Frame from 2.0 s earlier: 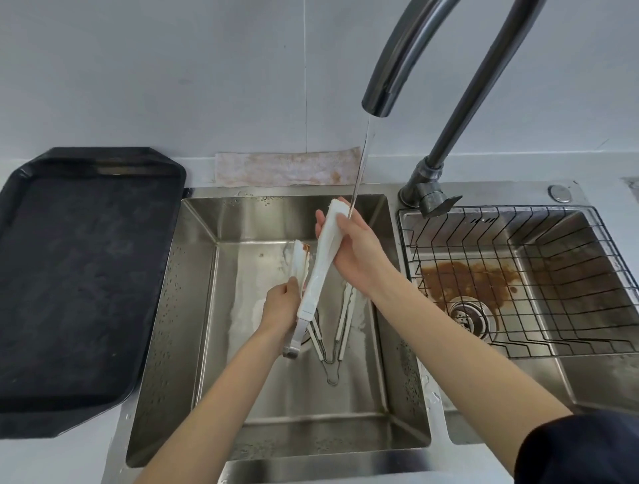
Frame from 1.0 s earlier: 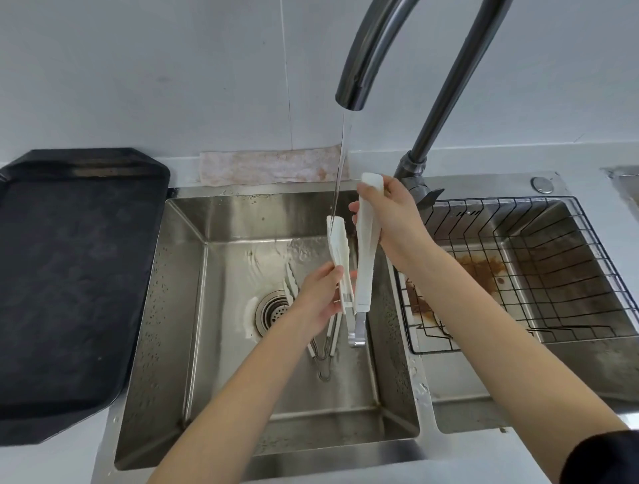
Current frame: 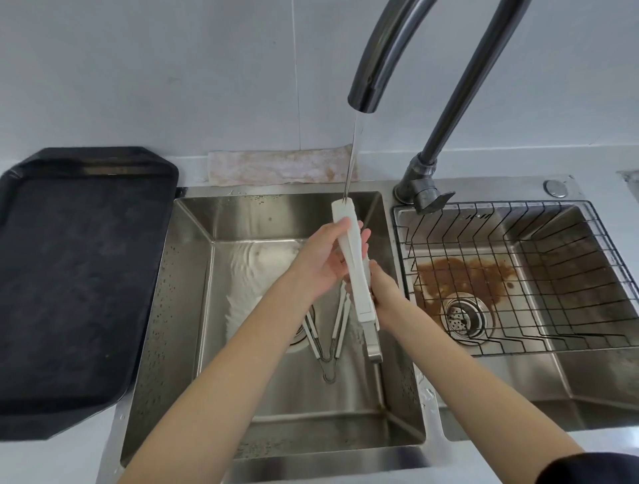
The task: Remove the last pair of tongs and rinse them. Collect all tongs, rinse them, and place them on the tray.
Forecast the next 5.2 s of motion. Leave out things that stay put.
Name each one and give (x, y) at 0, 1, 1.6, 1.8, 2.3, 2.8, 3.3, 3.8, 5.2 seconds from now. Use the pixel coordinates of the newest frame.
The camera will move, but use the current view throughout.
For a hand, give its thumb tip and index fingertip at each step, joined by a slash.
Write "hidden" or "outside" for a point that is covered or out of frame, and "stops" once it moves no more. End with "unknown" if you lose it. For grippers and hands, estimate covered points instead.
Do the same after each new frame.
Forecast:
white tongs: (357, 274) (377, 277) (373, 270) (354, 269) (328, 330) (327, 346) (326, 345) (325, 343) (316, 253)
nested stack of white tongs: (326, 324) (326, 324) (326, 324) (326, 324) (326, 324) (326, 324) (326, 324) (325, 312) (310, 225)
left hand: (354, 219)/(358, 222) (329, 213)/(334, 211) (349, 247)/(340, 223) (338, 272)/(326, 245) (308, 328)/(299, 308) (309, 343)/(302, 331) (309, 322)/(293, 315) (319, 324)/(297, 318) (301, 248)/(292, 229)
right hand: (370, 258)/(348, 270) (409, 221)/(409, 204) (401, 208)/(407, 188) (375, 219)/(383, 202) (351, 293)/(362, 277) (352, 315)/(360, 300) (338, 314)/(361, 307) (333, 321)/(355, 308) (323, 197)/(325, 192)

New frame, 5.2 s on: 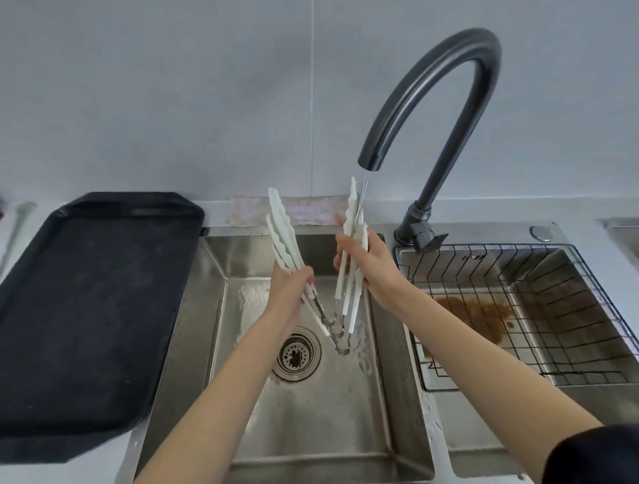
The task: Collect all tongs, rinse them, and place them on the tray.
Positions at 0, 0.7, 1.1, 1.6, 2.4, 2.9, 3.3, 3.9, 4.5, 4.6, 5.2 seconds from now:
white tongs: (327, 284) (324, 289) (330, 293) (353, 290) (370, 281) (375, 283) (357, 303) (349, 296) (346, 307) stops
nested stack of white tongs: (323, 259) (320, 269) (332, 273) (363, 272) (373, 271) (376, 273) (357, 280) (344, 268) (342, 277) stops
left hand: (313, 281)/(306, 263) (302, 275)/(302, 275) (319, 263)/(315, 261) (377, 217)/(361, 221) (373, 216)/(361, 228) (364, 233)/(356, 221) (337, 243)/(334, 231) (325, 223)/(323, 218) (318, 224)/(317, 226) (315, 226)/(314, 224) (310, 236)/(304, 222)
right hand: (335, 235)/(336, 231) (327, 234)/(335, 201) (364, 214)/(359, 220) (391, 238)/(386, 228) (408, 235)/(405, 231) (412, 225)/(410, 224) (402, 214)/(392, 223) (432, 232)/(431, 228) (429, 219)/(421, 227) (428, 219)/(428, 221) (356, 269)/(358, 256)

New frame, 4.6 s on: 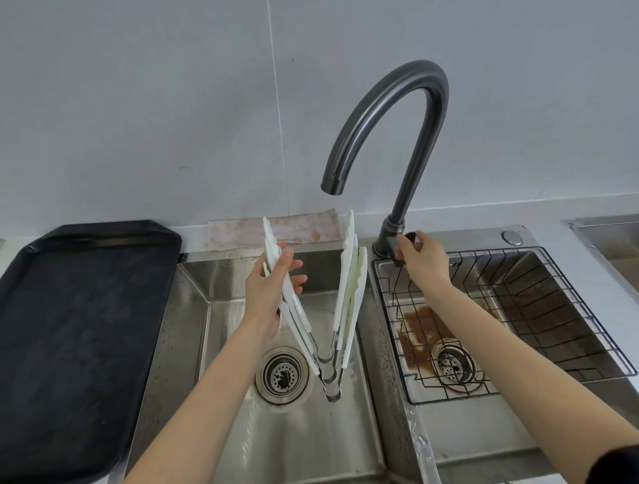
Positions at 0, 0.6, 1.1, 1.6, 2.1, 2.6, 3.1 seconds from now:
white tongs: (323, 327) (321, 328) (311, 350) (304, 344) (278, 356) (140, 337) (117, 317)
nested stack of white tongs: (318, 295) (316, 296) (306, 317) (303, 322) (274, 327) (142, 305) (119, 291)
left hand: (290, 248)/(289, 245) (283, 259)/(277, 246) (284, 291)/(282, 293) (289, 313)/(281, 307) (247, 295)/(243, 297) (112, 265)/(98, 254) (92, 255)/(87, 252)
right hand: (401, 233)/(402, 234) (332, 288)/(334, 275) (323, 314)/(321, 295) (316, 325)/(324, 312) (285, 319)/(303, 311) (160, 296)/(197, 287) (129, 283)/(164, 267)

